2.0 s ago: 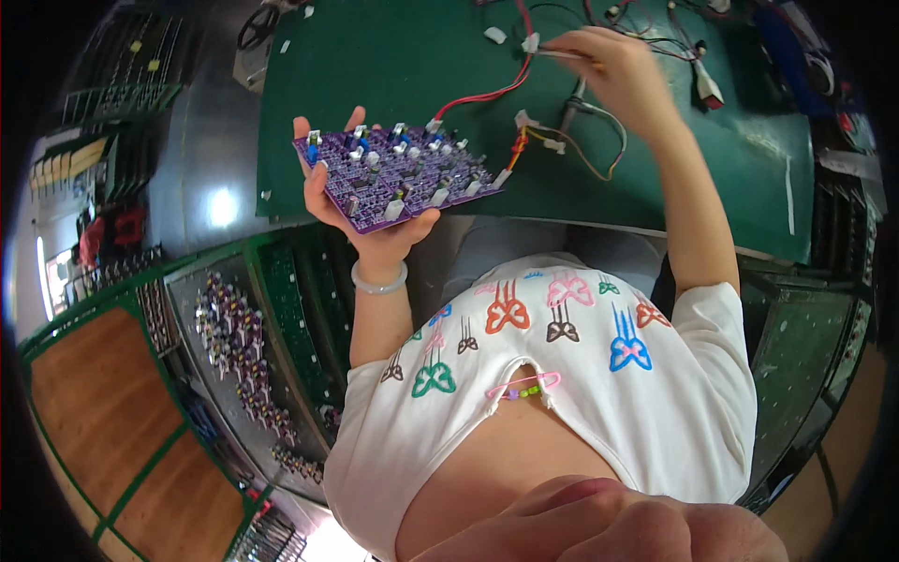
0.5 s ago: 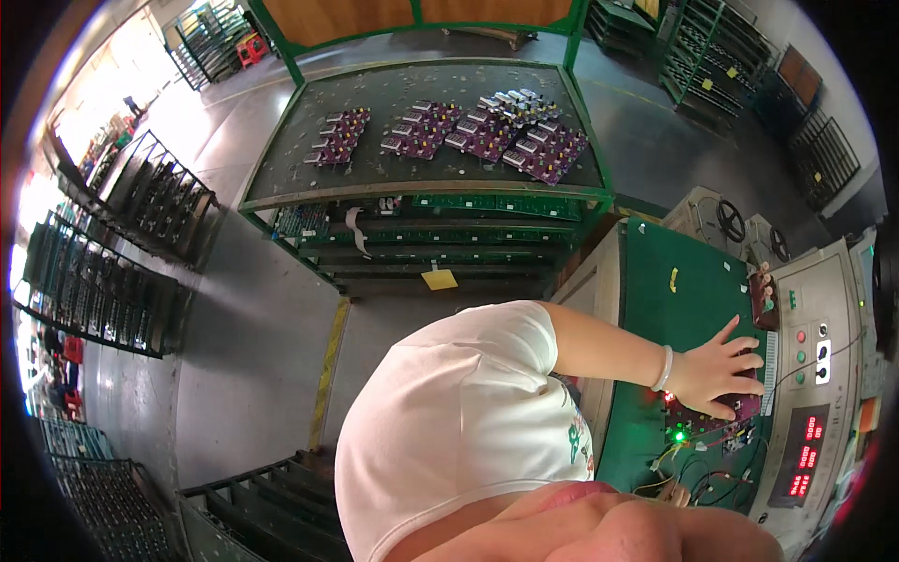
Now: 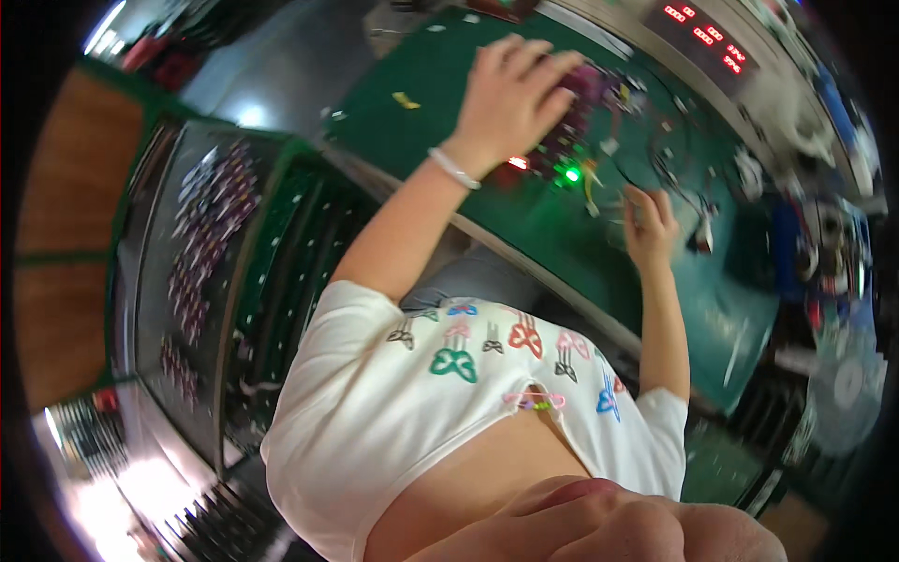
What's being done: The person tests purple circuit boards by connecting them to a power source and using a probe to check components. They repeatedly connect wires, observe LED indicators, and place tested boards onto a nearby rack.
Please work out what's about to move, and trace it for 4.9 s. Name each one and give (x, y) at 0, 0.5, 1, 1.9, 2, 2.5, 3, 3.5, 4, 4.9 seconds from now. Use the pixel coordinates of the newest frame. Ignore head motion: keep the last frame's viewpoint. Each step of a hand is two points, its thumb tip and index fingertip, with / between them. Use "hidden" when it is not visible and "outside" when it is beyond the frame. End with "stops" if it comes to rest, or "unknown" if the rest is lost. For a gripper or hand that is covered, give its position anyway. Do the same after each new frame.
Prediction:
thin screwdriver probe: (612, 207) (545, 222) (546, 218) (551, 188) (553, 185) (555, 182) (557, 182) (554, 182) (556, 185) (566, 185)
left hand: (568, 96)/(576, 58) (578, 103)/(585, 64) (576, 95)/(582, 55) (572, 90)/(576, 51) (569, 87)/(572, 49) (561, 81)/(562, 45) (564, 86)/(565, 49) (559, 88)/(565, 53) (559, 90)/(565, 54) (573, 94)/(577, 57)
right hand: (626, 202)/(627, 191) (559, 197)/(549, 184) (555, 198)/(560, 196) (557, 197)/(571, 183) (560, 202)/(570, 188) (564, 201)/(568, 194) (562, 199)/(568, 194) (560, 202)/(566, 196) (559, 202)/(566, 198) (570, 200)/(573, 194)

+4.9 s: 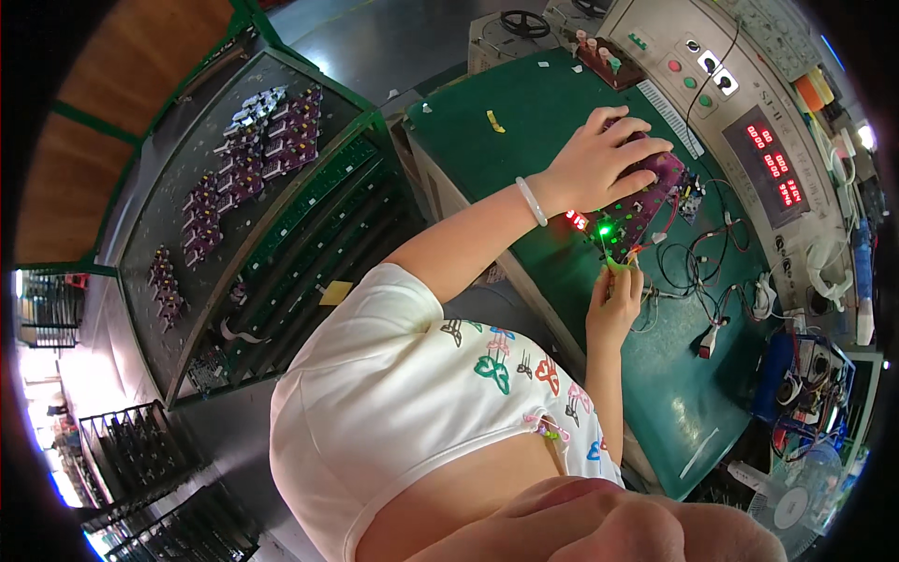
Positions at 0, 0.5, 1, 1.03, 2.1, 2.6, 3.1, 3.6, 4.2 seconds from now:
large purple circuit board: (632, 208) (630, 197) hidden hidden (631, 197) (630, 196) (625, 200) (613, 204) (596, 197)
thin screwdriver probe: (607, 254) (599, 250) (599, 250) (599, 250) (599, 251) (595, 254) hidden hidden (574, 285)
right hand: (606, 270)/(610, 266) (598, 270)/(605, 267) (596, 270)/(604, 266) (596, 270)/(604, 266) (596, 268)/(606, 268) (594, 279)/(607, 271) (701, 347)/(720, 332) (693, 333)/(709, 321) (589, 276)/(579, 251)

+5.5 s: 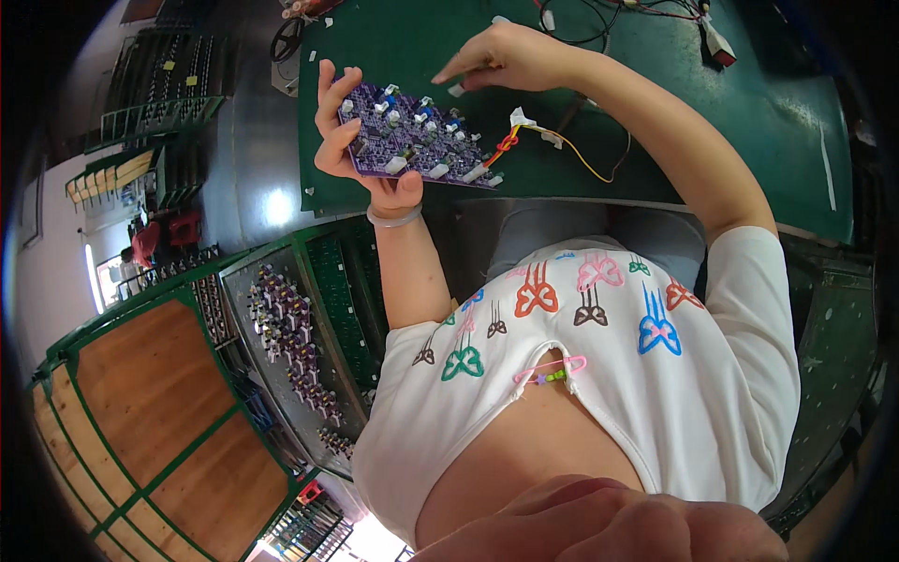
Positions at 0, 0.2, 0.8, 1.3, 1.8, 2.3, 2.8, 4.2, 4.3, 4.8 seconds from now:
large purple circuit board: (410, 139) (413, 139) (412, 141) (437, 104) (463, 55) (445, 56) (434, 57) stops
thin screwdriver probe: (461, 72) (450, 71) (425, 79) (541, 14) (544, 74) (545, 141) (503, 136) (488, 86) stops
red power cable with white connector: (539, 17) (530, 20) (521, 34) (518, 17) stops
left hand: (428, 173)/(352, 119) (444, 176)/(366, 120) (434, 188)/(358, 133) (445, 98)/(350, 56) (427, 39)/outside (394, 34)/outside (386, 42)/outside (396, 40)/outside (399, 42)/outside (389, 42)/outside
right hand: (468, 88)/(451, 84) (452, 92)/(439, 84) (439, 100)/(430, 94) (548, 29)/(542, 13) (711, 58)/(699, 22) (545, 105)/(521, 91) (501, 105)/(504, 97) (511, 100)/(520, 90) stops

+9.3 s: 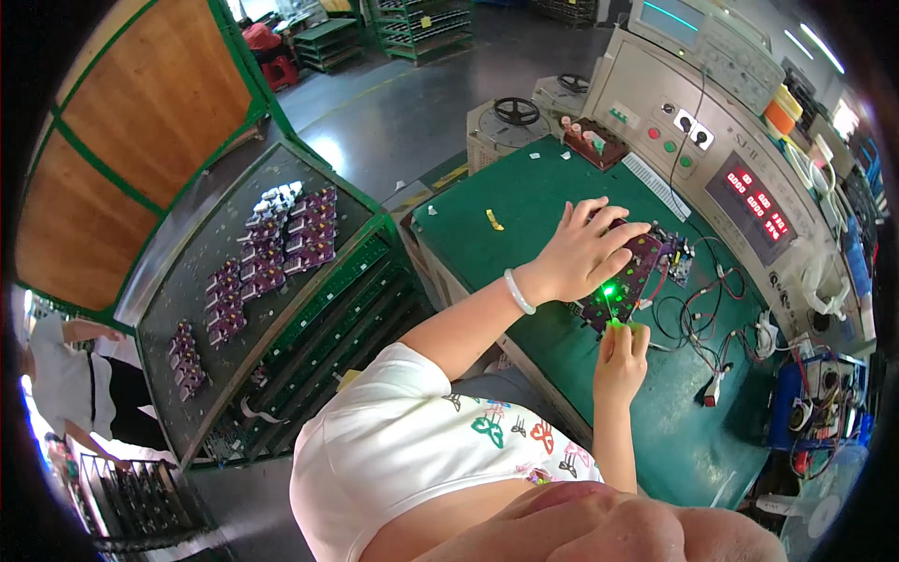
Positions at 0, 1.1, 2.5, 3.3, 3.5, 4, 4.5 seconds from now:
large purple circuit board: (622, 277) (617, 275) (618, 274) (606, 286) (592, 291) stops
orange and yellow test lead: (627, 316) (627, 316) (627, 316) (627, 316) (627, 316) (626, 338) (615, 326)
left hand: (628, 257)/(642, 226) (618, 249)/(634, 223) (618, 252)/(633, 224) (607, 251)/(625, 222) (606, 276)/(617, 231) (614, 293)/(621, 235) (611, 289)/(621, 231)
right hand: (610, 329)/(615, 333) (605, 328)/(610, 328) (602, 327)/(609, 323) (703, 389)/(708, 381) (712, 375)/(723, 353) (613, 319)/(611, 308) (606, 315)/(598, 304)

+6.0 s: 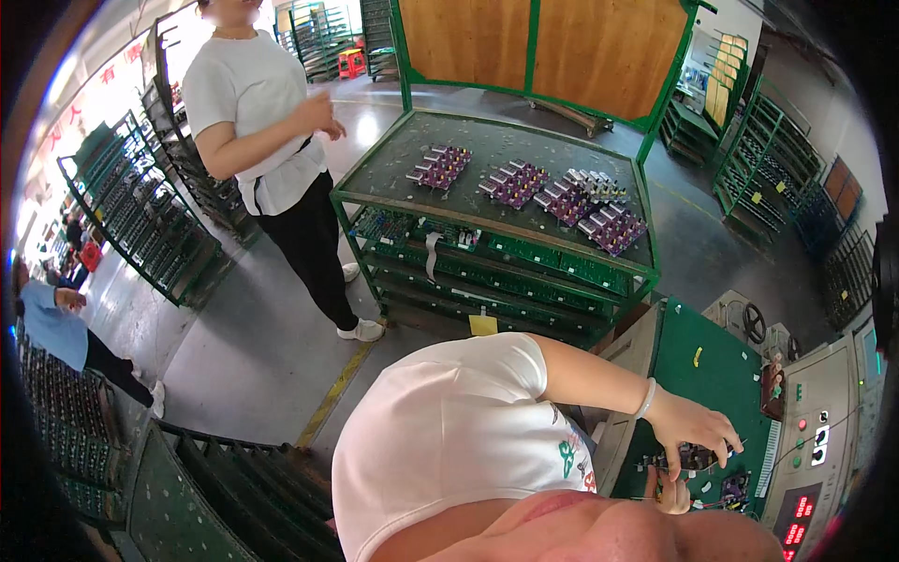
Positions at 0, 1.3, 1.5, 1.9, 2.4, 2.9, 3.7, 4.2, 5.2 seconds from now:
left hand: (661, 482)/(715, 468) (657, 420)/(703, 384) (657, 421)/(700, 386) (651, 409)/(689, 378) (508, 128)/(485, 92) (371, 67)/(334, 50) (502, 351)/(498, 356) (478, 242)/(469, 229) (527, 431)/(531, 429)

